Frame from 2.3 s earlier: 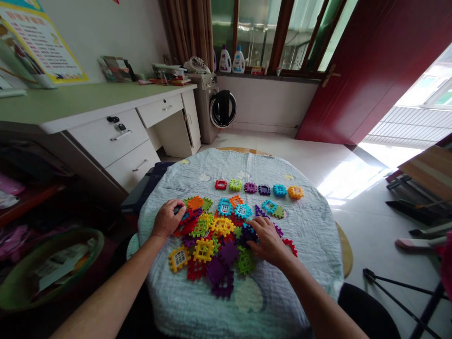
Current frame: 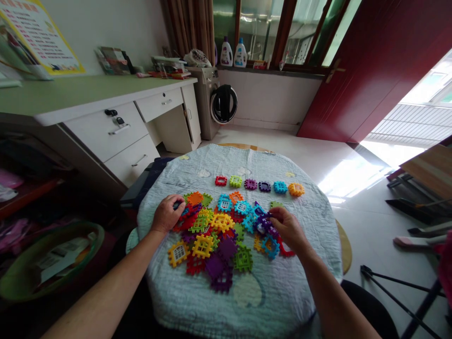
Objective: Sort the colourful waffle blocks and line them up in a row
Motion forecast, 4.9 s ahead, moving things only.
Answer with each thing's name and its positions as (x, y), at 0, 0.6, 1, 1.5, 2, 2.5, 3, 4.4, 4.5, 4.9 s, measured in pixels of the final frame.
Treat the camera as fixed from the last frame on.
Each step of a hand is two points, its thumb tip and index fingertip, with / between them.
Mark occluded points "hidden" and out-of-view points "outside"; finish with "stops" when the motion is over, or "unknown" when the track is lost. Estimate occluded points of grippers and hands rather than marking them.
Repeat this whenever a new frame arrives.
dark purple waffle block: (264, 225) (276, 228) (264, 226) (261, 227) (257, 228) (280, 224) (278, 224) (263, 185) stops
right hand: (270, 220)/(268, 215) (285, 220)/(281, 217) (258, 232)/(264, 222) (261, 224)/(259, 219) (253, 235)/(254, 223) (276, 222)/(283, 217) (274, 225)/(280, 219) (264, 190)/(261, 181) stops

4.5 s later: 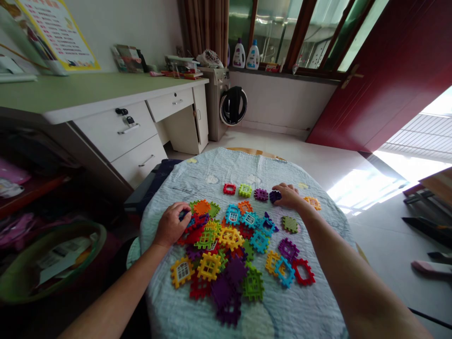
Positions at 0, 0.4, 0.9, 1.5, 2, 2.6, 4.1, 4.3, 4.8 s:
left hand: (189, 213)/(190, 211) (189, 213)/(190, 211) (189, 213)/(190, 212) (189, 212)/(190, 211) (189, 214)/(191, 211) (191, 228)/(194, 213) (193, 218)/(199, 207) (186, 243)/(202, 224) (196, 238)/(207, 215)
right hand: (276, 203)/(272, 191) (276, 203)/(272, 192) (276, 203)/(271, 192) (277, 202)/(274, 186) (276, 255)/(270, 239) (267, 254)/(257, 240) stops

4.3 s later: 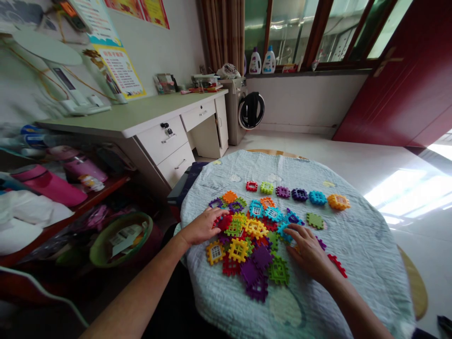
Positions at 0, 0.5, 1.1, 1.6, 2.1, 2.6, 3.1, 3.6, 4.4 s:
red waffle block: (225, 222) (226, 214) (217, 203) (221, 188) (217, 191) (219, 190) (220, 189) stops
left hand: (218, 229)/(229, 214) (225, 224)/(234, 206) (219, 195)/(221, 191) (224, 193)/(224, 187) (210, 198)/(218, 190) (215, 198)/(219, 190) (218, 197)/(218, 190) (221, 196)/(217, 192) (219, 197)/(217, 195)

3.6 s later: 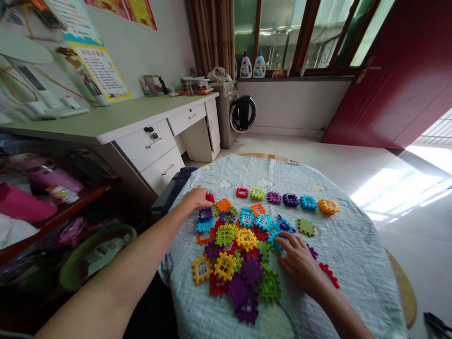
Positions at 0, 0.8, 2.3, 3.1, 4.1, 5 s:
red waffle block: (210, 197) (210, 197) (211, 189) (220, 193) (242, 188) (245, 191)
left hand: (210, 204)/(206, 199) (208, 205)/(206, 203) (211, 197)/(211, 188) (220, 201)/(220, 195) (240, 194)/(241, 185) (240, 198)/(243, 192)

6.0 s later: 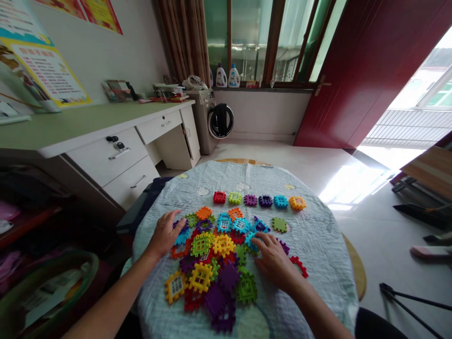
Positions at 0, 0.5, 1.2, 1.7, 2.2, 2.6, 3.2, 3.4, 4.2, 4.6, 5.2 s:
yellow window waffle block: (223, 245) (223, 245) (223, 245) (223, 245) (237, 239) (242, 237) stops
left hand: (184, 219)/(182, 211) (186, 228)/(184, 222) (177, 225)/(181, 224) (180, 225)/(182, 225) (181, 226)/(182, 225) (182, 227)/(182, 225) (182, 228)/(182, 225) (182, 228)/(182, 225) (194, 245)/(204, 228) (206, 214)/(204, 208) (233, 215)/(234, 213)
right hand: (262, 259)/(249, 243) (262, 259)/(250, 242) (266, 245)/(258, 242) (224, 292)/(214, 259) (236, 265)/(234, 253) (249, 250)/(241, 248) (260, 240)/(256, 235) (255, 242)/(248, 242) (249, 251)/(243, 251) (252, 247)/(246, 248) (254, 245)/(248, 245)

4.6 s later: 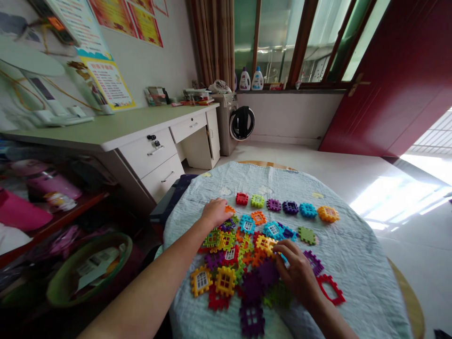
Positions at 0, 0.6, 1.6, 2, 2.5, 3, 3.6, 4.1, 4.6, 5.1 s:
orange open-frame waffle block: (258, 218) (261, 218) (229, 208) (217, 198) (215, 202) (212, 200) (215, 201) (226, 196) stops
solid orange waffle block: (230, 209) (230, 209) (228, 211) (217, 200) (215, 204) (212, 202) (215, 203) (226, 198) stops
left hand: (229, 213)/(227, 208) (257, 218)/(257, 216) (229, 217)/(229, 208) (213, 200)/(219, 196) (213, 212)/(215, 200) (213, 206)/(208, 196) (213, 209)/(212, 201) (223, 204)/(228, 196) stops
right hand: (278, 255)/(272, 255) (281, 253)/(274, 252) stops

